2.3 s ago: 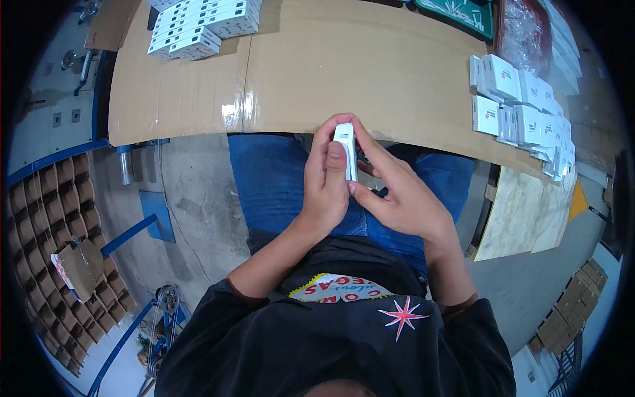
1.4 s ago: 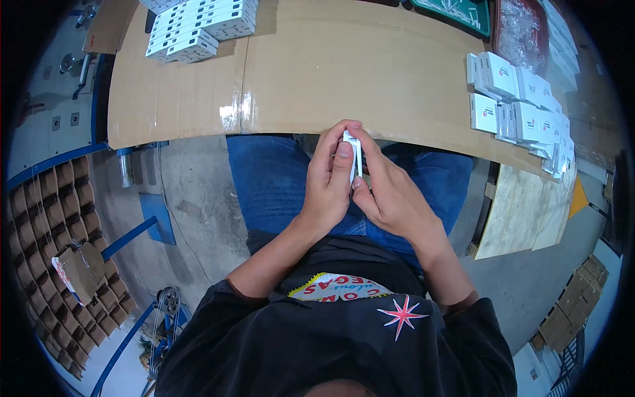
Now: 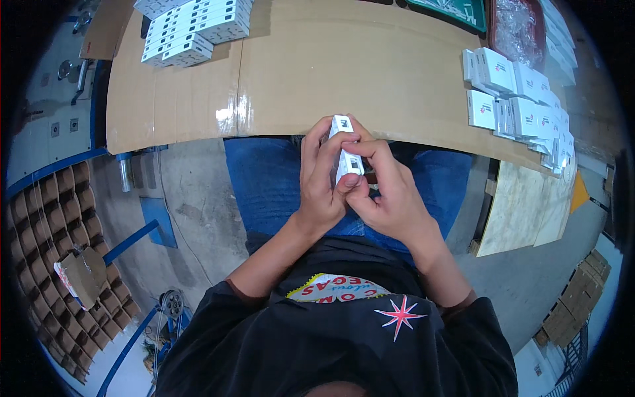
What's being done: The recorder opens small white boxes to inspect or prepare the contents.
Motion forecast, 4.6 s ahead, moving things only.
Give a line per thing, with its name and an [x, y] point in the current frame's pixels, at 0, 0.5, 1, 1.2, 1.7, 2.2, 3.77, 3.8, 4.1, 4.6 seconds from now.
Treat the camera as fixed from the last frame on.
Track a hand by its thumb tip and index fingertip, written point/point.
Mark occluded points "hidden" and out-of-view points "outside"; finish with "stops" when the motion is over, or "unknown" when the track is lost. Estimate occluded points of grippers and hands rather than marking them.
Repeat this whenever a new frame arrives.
small white box: [345, 151] [339, 148] [337, 166] [350, 158] [345, 157] [345, 196] [327, 160] [326, 161] [326, 160] [332, 150]
left hand: [358, 172]/[348, 133] [330, 174]/[333, 117] [330, 190]/[324, 124] [332, 197]/[340, 119] [286, 152]/[353, 112] [315, 147]/[364, 154] [263, 162]/[334, 122] [262, 164]/[334, 123] [260, 161]/[330, 122] [304, 142]/[330, 108]
right hand: [354, 182]/[351, 147] [370, 162]/[372, 123] [364, 150]/[363, 139] [345, 178]/[367, 116] [344, 203]/[355, 147] [322, 167]/[342, 167] [332, 201]/[345, 124] [332, 201]/[345, 125] [331, 200]/[344, 129] [339, 199]/[336, 122]

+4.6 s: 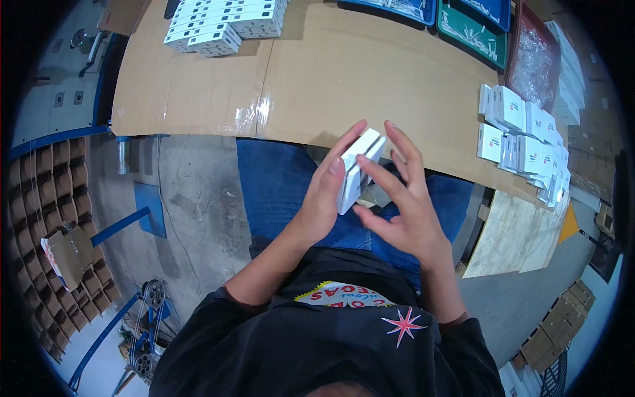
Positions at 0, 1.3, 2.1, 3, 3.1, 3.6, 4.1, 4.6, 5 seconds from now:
small white box: [359, 169] [359, 180] [368, 189] [365, 189] [364, 189] [353, 185] [370, 182] [364, 188] [360, 190]
left hand: [336, 159]/[358, 126] [319, 178]/[361, 136] [365, 223]/[362, 149] [356, 211]/[364, 144] [353, 206]/[364, 145] [340, 198]/[350, 136] [354, 218]/[368, 128] [332, 211]/[371, 147] [320, 206]/[369, 147]
right hand: [357, 215]/[370, 144] [352, 219]/[383, 149] [368, 233]/[382, 142] [365, 228]/[382, 149] [365, 228]/[381, 150] [357, 236]/[384, 143] [358, 227]/[381, 145] [356, 224]/[383, 154] [358, 225]/[380, 157]

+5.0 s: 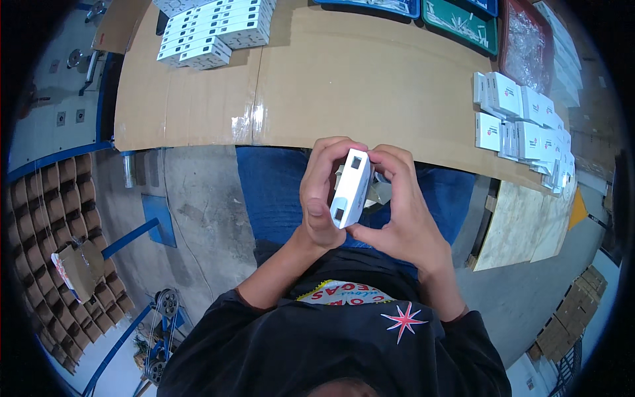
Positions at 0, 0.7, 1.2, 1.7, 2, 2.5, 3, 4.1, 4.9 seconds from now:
small white box: [351, 189] [363, 200] [366, 198] [370, 196] [364, 200] [349, 194] [369, 181] [357, 164] [361, 164]
left hand: [307, 207]/[359, 146] [360, 242]/[376, 159] [382, 234]/[379, 167] [386, 242]/[389, 165] [386, 237]/[383, 169] [378, 236]/[360, 161] [366, 211]/[355, 149] [359, 175]/[342, 142] [344, 163]/[367, 123]
right hand: [355, 224]/[369, 155] [373, 182]/[366, 158] [375, 186]/[360, 167] [382, 180]/[366, 166] [374, 183]/[357, 166] [371, 186]/[357, 150] [377, 175]/[374, 146] [379, 187]/[379, 162] [357, 182]/[361, 146]

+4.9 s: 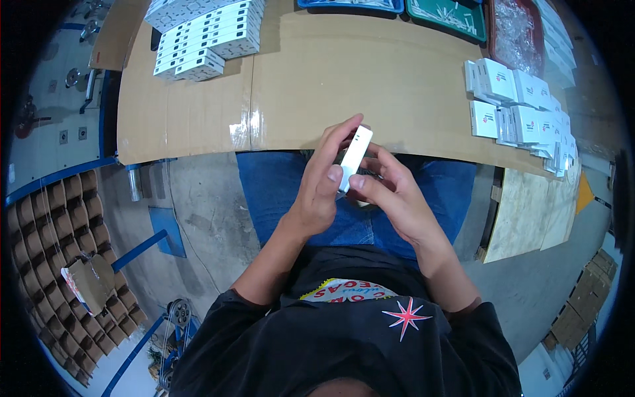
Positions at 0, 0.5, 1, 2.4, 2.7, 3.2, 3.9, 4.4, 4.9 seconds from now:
small white box: [353, 161] [362, 183] [355, 202] [349, 178] [354, 178] [355, 210] [337, 235] [338, 237] [341, 240]
left hand: [333, 160]/[357, 120] [316, 153]/[375, 143] [318, 146]/[371, 148] [299, 142]/[360, 137] [330, 159]/[343, 130] [354, 222]/[362, 176] [336, 236]/[343, 219] [337, 237]/[343, 221] [339, 239]/[344, 224]
right hand: [350, 179]/[354, 144] [348, 175]/[355, 169] [331, 164]/[347, 165] [363, 168]/[372, 132] [363, 169]/[359, 142] [354, 194]/[348, 181] [341, 234]/[330, 217] [339, 236]/[336, 227] [340, 239]/[341, 230]

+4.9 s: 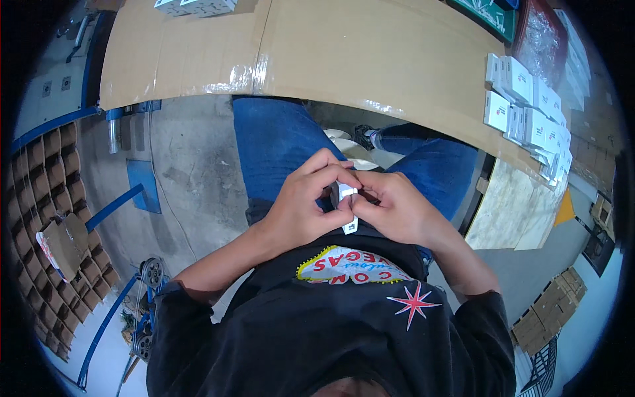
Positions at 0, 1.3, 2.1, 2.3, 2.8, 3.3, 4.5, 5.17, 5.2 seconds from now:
small white box: [347, 203] [342, 191] [351, 186] [354, 184] [348, 198] [336, 210] [326, 196] [328, 185] [328, 185]
left hand: [345, 202]/[353, 186] [353, 225]/[357, 170] [349, 199]/[342, 148] [362, 209]/[344, 134] [370, 237]/[366, 152] [356, 254]/[357, 179] [356, 239]/[341, 157] [336, 230]/[337, 150] [336, 227]/[337, 150]
right hand: [348, 202]/[347, 192] [354, 224]/[340, 196] [357, 207]/[356, 161] [362, 195]/[358, 156] [362, 187]/[360, 162] [356, 190]/[345, 165] [348, 202]/[339, 165] [330, 216]/[331, 147] [330, 217]/[331, 146]

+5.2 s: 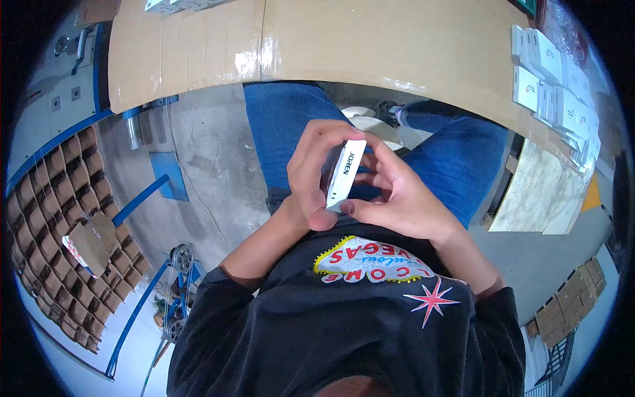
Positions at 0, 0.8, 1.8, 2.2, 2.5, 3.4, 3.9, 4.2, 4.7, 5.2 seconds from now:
small white box: [343, 175] [349, 176] [335, 179] [318, 195] [322, 193] [330, 189] [329, 181] [333, 180] [344, 182] [345, 187]
left hand: [349, 223]/[353, 136] [355, 235]/[355, 138] [346, 199]/[325, 143] [333, 213]/[313, 156] [336, 217]/[313, 158] [343, 222]/[322, 162] [340, 212]/[324, 154] [344, 210]/[338, 159] [353, 215]/[359, 158] [349, 216]/[351, 146]
right hand: [347, 208]/[347, 131] [341, 196]/[351, 127] [351, 203]/[332, 145] [333, 220]/[309, 178] [332, 222]/[312, 181] [355, 218]/[333, 178] [379, 199]/[375, 196] [374, 201]/[369, 196] [373, 217]/[354, 157] [372, 222]/[352, 160]

